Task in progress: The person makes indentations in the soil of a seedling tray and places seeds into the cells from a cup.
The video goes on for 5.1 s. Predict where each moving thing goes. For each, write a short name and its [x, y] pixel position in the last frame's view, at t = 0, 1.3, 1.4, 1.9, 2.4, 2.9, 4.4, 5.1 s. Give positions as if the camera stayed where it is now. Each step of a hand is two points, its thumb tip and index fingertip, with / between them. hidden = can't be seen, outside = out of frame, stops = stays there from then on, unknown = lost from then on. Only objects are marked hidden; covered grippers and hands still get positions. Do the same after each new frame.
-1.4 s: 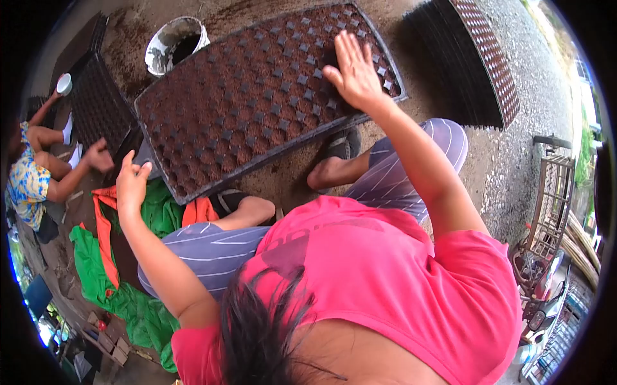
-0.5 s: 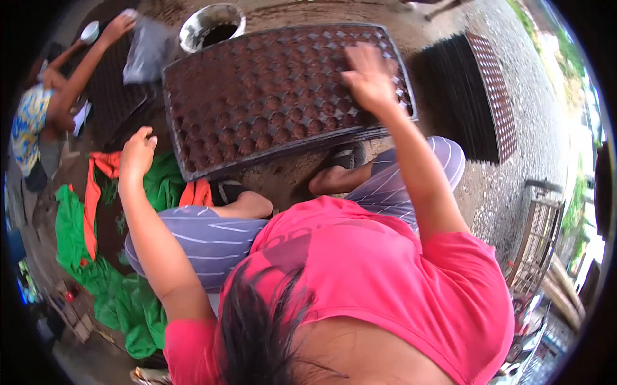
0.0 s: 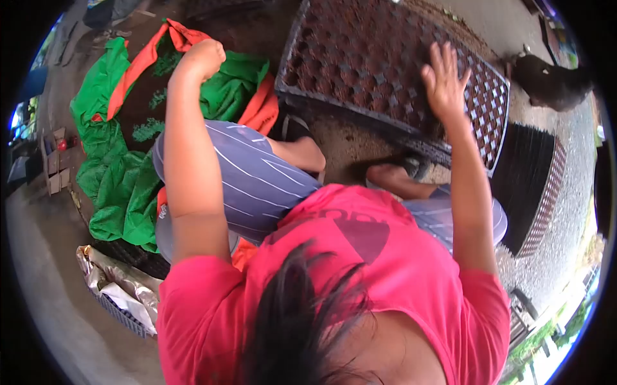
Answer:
orange and green tarp: [145, 125] [171, 168] [166, 169] [161, 160] [159, 155] [146, 164] [133, 127] [133, 127]
small gray-brown dibber: hidden hidden hidden hidden hidden hidden [130, 79] outside
left hand: [217, 58]/[220, 63] [202, 135]/[193, 125] [192, 129]/[176, 120] [189, 125]/[172, 115] [217, 129]/[218, 125] [173, 110]/[174, 110] [118, 83]/[120, 70] outside

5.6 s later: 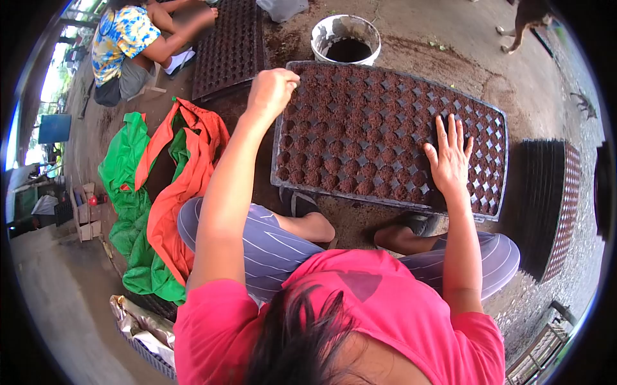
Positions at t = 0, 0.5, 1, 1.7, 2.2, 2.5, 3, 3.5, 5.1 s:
small gray-brown dibber: [294, 82] [292, 110] [282, 139] [281, 175] hidden hidden hidden [311, 97] [326, 114]
left hand: [294, 84]/[295, 78] [292, 113]/[294, 105] [282, 141]/[284, 135] [279, 179]/[281, 176] [299, 164]/[299, 161] [304, 147]/[305, 146] [305, 128]/[306, 121] [311, 95]/[311, 88] [324, 115]/[325, 108]

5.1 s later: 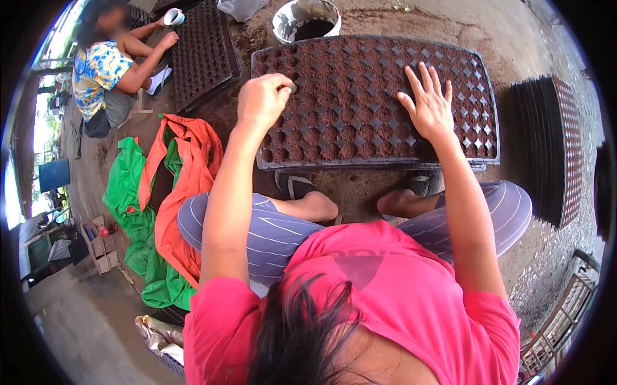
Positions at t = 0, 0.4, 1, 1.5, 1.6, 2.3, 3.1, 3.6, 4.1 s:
small gray-brown dibber: [291, 88] [295, 121] [300, 156] [316, 137] hidden hidden [310, 41] [325, 54] [329, 85]
left hand: [290, 89]/[289, 83] [292, 123]/[293, 120] [295, 160]/[297, 153] [313, 139]/[314, 135] [311, 133]/[313, 127] [309, 87]/[312, 83] [309, 37]/[311, 35] [322, 55]/[323, 50] [329, 85]/[330, 80]

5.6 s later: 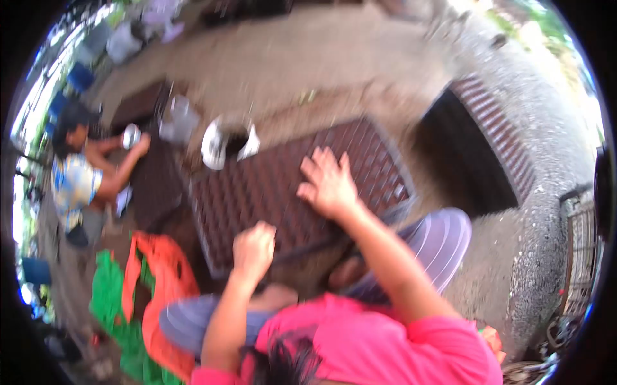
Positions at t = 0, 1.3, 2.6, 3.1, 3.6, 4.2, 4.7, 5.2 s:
small gray-brown dibber: hidden hidden hidden [261, 201] [254, 176] [249, 160] [263, 161] [267, 172]
left hand: [272, 238]/[272, 235] [233, 232]/[230, 203] [270, 236]/[270, 227] [259, 205]/[261, 199] [252, 178]/[253, 174] [248, 157]/[248, 154] [260, 160]/[260, 155] [264, 173]/[266, 169]
right hand: [302, 190]/[307, 161] [291, 201]/[291, 175] [298, 185]/[304, 158] [299, 184]/[304, 158] unknown

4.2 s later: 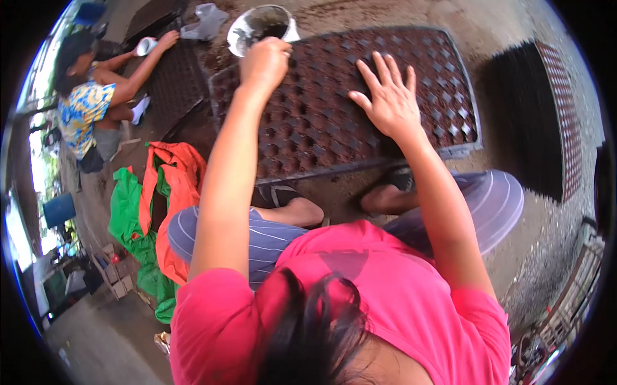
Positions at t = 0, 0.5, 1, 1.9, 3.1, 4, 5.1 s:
small gray-brown dibber: [288, 55] [307, 58] [312, 72] [330, 146] [365, 191] [347, 177] [343, 179]
left hand: [287, 52]/[288, 48] [304, 56]/[304, 51] [309, 73]/[312, 69] [328, 149]/[331, 145] [365, 191]/[364, 177] [347, 177]/[346, 165] [331, 173]/[345, 169]

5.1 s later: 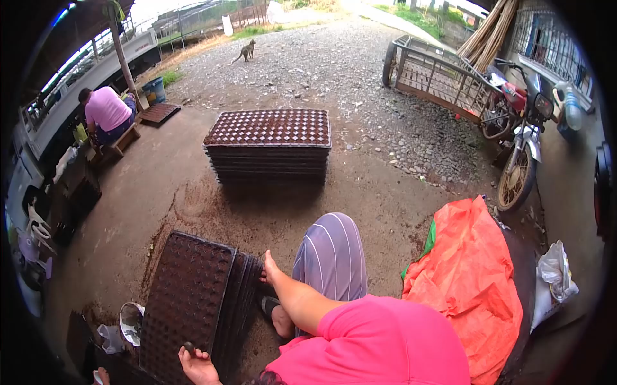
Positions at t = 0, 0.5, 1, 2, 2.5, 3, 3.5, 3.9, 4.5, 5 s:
small gray-brown dibber: [189, 347] [190, 347] [186, 349] [186, 348] [188, 346] [197, 343] [221, 337] [243, 334] [246, 339] [243, 343]
left hand: [183, 350]/[183, 344] [183, 350]/[183, 344] [181, 350]/[183, 343] [180, 349]/[182, 342] [182, 350]/[184, 341] [192, 345]/[193, 342] [216, 342]/[218, 336] [237, 338]/[239, 333] [240, 342]/[242, 337] [237, 347]/[239, 342]
right hand: [268, 247]/[259, 260] [267, 247]/[262, 261] [266, 247]/[262, 260] [265, 249]/[259, 263] [266, 250]/[261, 263] [265, 249]/[261, 261] [275, 257]/[276, 269] [274, 263]/[270, 275] [267, 270]/[259, 271] [260, 267]/[254, 268]

